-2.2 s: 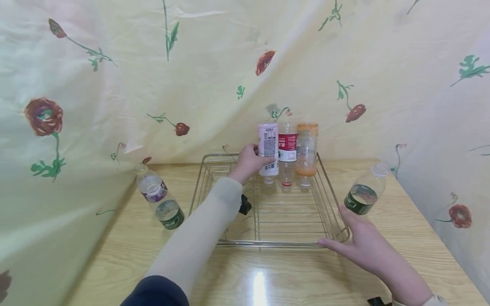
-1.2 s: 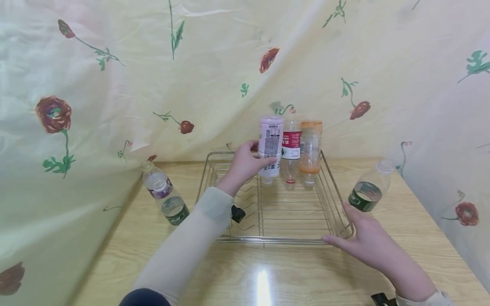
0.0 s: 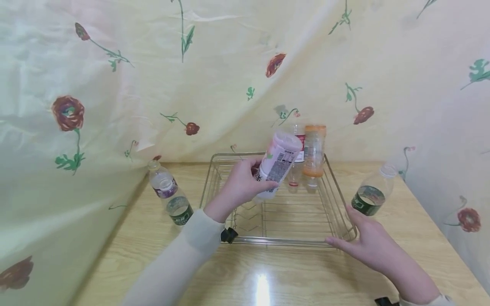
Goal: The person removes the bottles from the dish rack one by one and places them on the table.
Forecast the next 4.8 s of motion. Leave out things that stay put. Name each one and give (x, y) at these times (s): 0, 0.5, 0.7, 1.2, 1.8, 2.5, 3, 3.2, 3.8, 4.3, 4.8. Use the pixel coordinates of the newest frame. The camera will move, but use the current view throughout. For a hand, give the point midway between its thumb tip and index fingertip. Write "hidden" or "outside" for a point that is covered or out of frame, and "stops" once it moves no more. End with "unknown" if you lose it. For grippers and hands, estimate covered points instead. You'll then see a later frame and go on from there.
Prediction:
pink-label peach tea bottle: (277, 164) (273, 176) (271, 181) (268, 195) (265, 201) (264, 206) (266, 208) (268, 208) (271, 213) (279, 220) (285, 227)
left hand: (282, 174) (274, 185) (272, 190) (267, 202) (264, 207) (262, 211) (263, 211) (264, 212) (268, 216) (273, 222) (280, 230)
right hand: (346, 221) (347, 221) (347, 220) (347, 220) (347, 219) (345, 214) (337, 211) (331, 213) (317, 214) (307, 218) (300, 229)

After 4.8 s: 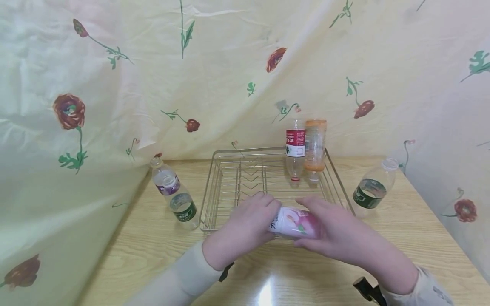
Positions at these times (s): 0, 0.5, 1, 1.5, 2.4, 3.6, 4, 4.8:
pink-label peach tea bottle: (288, 222) (289, 223) (290, 223) (290, 222) (301, 212) (337, 206) (349, 206) (380, 206)
left hand: (283, 225) (287, 226) (288, 223) (293, 212) (262, 200) (230, 208) (224, 209) (220, 213)
right hand: (303, 223) (302, 226) (303, 228) (307, 227) (322, 222) (353, 215) (360, 214) (388, 221)

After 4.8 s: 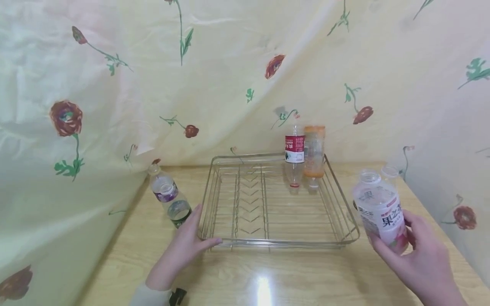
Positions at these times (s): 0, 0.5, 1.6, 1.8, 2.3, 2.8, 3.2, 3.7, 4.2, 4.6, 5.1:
pink-label peach tea bottle: (381, 212) (387, 211) (386, 216) (384, 218) (379, 220) (372, 219) stops
right hand: (389, 228) (396, 228) (394, 230) (391, 232) (385, 232) (383, 233) (379, 232) (397, 225) (403, 220) (404, 217) (408, 213)

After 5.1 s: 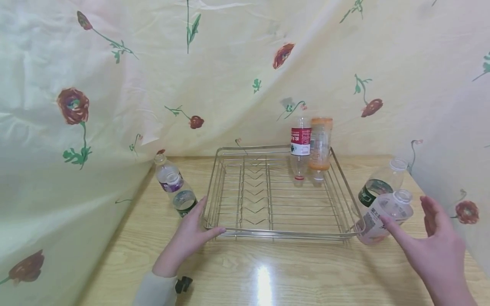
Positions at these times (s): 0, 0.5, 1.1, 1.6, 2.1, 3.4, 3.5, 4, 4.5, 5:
right hand: (415, 208) (416, 205) (422, 199) (416, 191) (389, 189) (338, 177) (337, 175) (332, 169) (326, 162) (321, 158)

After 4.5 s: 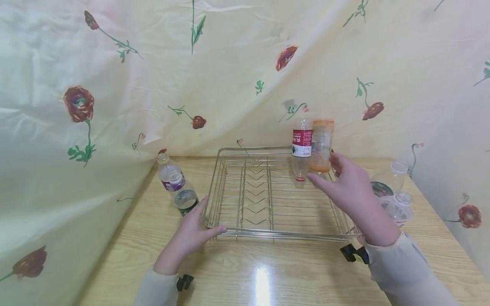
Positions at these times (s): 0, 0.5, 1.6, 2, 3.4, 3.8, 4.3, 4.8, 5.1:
right hand: (327, 163) (322, 159) (312, 159) (308, 157) (306, 156) (303, 158) (299, 157) stops

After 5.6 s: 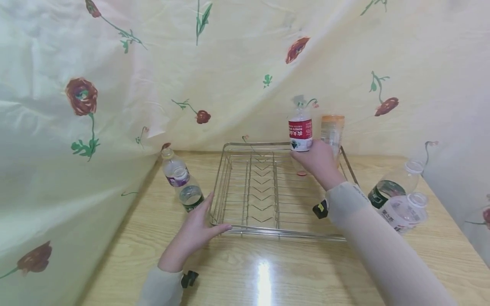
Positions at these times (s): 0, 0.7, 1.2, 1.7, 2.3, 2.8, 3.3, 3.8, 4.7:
red-label clear water bottle: (301, 141) (296, 141) (295, 146) (293, 151) (292, 158) (292, 163) (290, 172) (287, 183) (283, 209)
left hand: (230, 208) (230, 207) (230, 208) (229, 209) (231, 203) (238, 199) (241, 198) (244, 199) (254, 205)
right hand: (304, 151) (302, 152) (303, 157) (301, 162) (304, 170) (307, 173) (309, 183) (309, 192) (309, 212)

